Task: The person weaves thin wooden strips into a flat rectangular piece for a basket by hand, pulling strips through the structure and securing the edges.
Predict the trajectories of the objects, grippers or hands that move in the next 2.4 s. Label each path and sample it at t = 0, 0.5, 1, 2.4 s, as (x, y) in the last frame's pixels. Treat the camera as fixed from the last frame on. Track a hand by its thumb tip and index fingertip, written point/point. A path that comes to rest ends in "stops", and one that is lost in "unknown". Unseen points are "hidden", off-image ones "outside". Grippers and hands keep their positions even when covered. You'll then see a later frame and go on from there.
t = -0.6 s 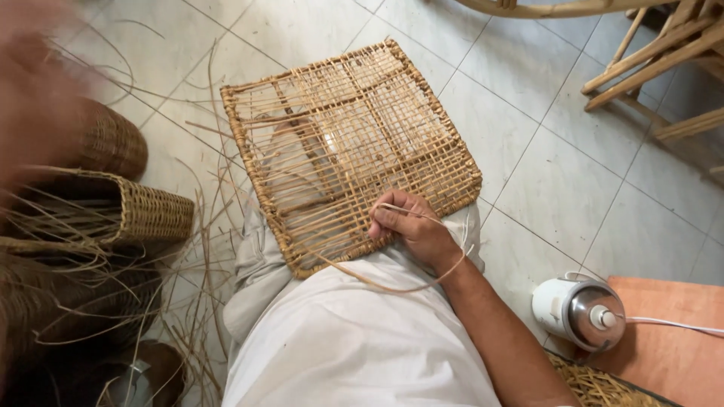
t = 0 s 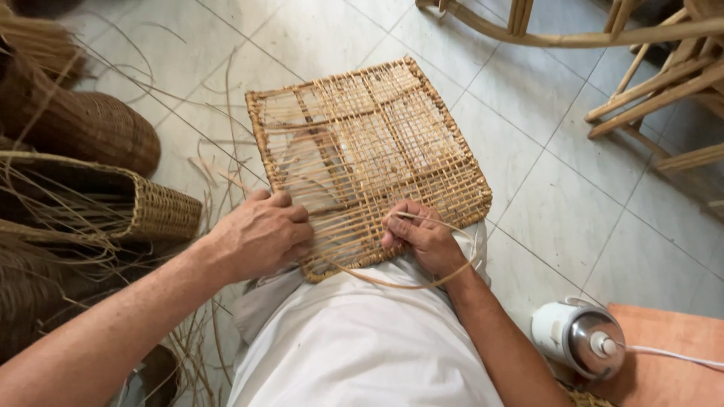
thin wooden weaving strip: (390, 285) (358, 277) hidden (303, 129)
left hand: (309, 254)/(299, 241) (289, 227)/(276, 228) (175, 65)/(205, 50) (358, 257)/(370, 252)
right hand: (387, 220)/(384, 220) (379, 219)/(378, 223) (378, 228)/(380, 233) (351, 222)/(350, 220)

